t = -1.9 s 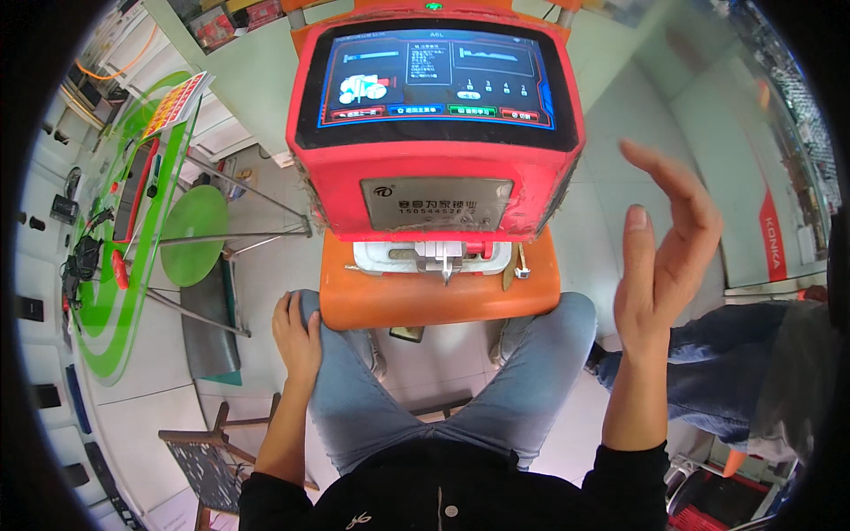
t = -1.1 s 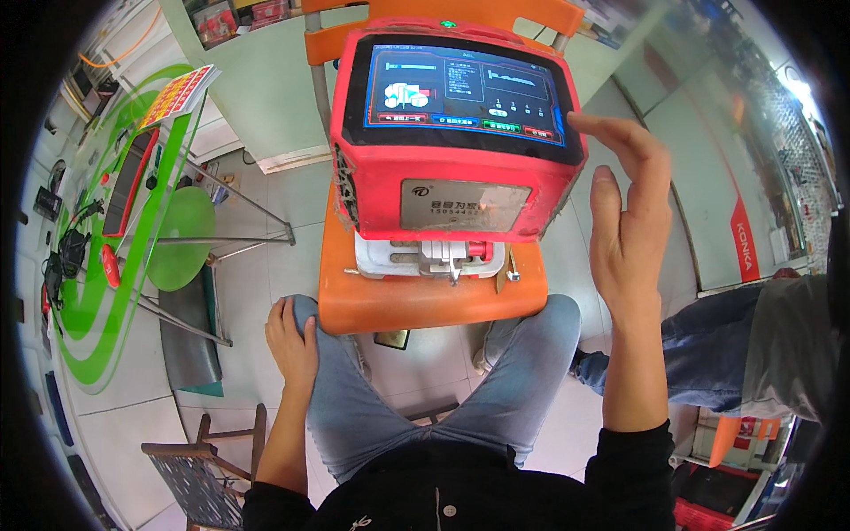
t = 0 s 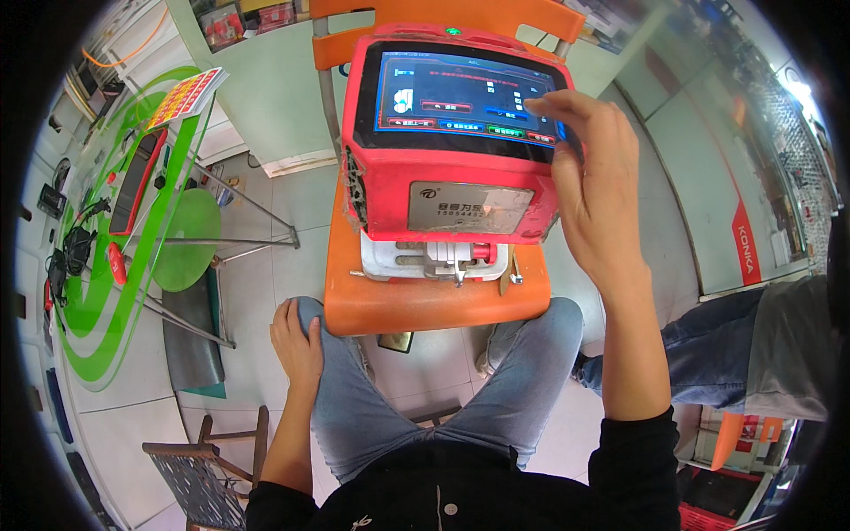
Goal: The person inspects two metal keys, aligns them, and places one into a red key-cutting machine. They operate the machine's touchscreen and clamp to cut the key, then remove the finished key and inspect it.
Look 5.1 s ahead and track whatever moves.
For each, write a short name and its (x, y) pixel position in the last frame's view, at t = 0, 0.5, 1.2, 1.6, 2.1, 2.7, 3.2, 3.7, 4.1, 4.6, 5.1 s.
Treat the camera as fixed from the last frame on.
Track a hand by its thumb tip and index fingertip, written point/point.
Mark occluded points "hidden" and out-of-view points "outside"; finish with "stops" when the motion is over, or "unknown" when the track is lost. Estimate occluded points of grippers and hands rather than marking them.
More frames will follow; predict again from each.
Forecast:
right hand: (569, 144)/(556, 106) (599, 165)/(585, 121) (632, 208)/(629, 165) (556, 307)/(550, 273) (541, 337)/(564, 312) (522, 357)/(566, 338) (522, 358)/(566, 338) (522, 359)/(566, 339) (524, 359)/(566, 339) (526, 357)/(567, 338) (533, 365)/(572, 342)

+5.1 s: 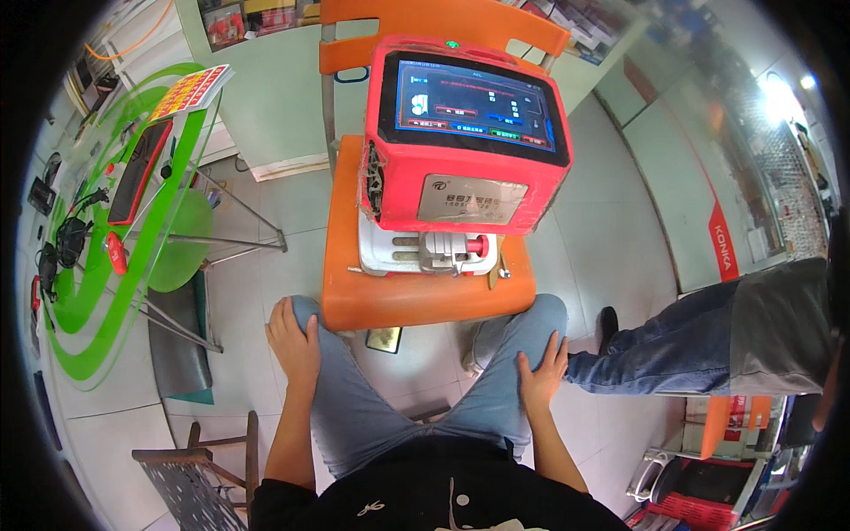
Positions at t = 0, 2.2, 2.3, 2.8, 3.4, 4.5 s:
left hand: (310, 318)/(287, 299) (307, 320)/(285, 301) (307, 319)/(285, 301) (307, 320)/(286, 301) (308, 321)/(285, 302) (351, 274)/(348, 265)
right hand: (521, 357)/(557, 334) (552, 321)/(567, 301) (543, 323)/(561, 303) (493, 349)/(491, 325) (526, 347)/(542, 322) (534, 307)/(548, 294)

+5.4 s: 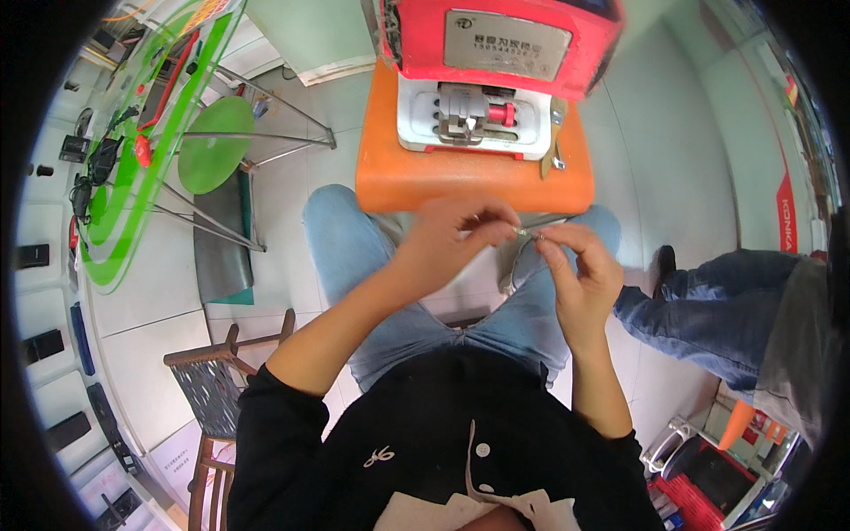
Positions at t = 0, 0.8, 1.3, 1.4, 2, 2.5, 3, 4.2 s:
small thin metal key blade: (523, 231) (608, 211) (625, 199) (625, 197) (587, 175) (565, 156) (565, 156) hidden
left hand: (498, 221)/(506, 213) (356, 229)/(351, 210) (351, 227)/(343, 207) (351, 227)/(343, 207) (353, 227)/(345, 209) (355, 226)/(346, 209) (339, 212)/(320, 196) (248, 151)/(237, 142)
right hand: (546, 241)/(551, 229) (614, 224)/(615, 221) (628, 219)/(637, 216) (628, 217)/(637, 214) (592, 187)/(595, 185) (579, 184)/(586, 177) (592, 218)/(617, 209) (601, 226)/(606, 229)

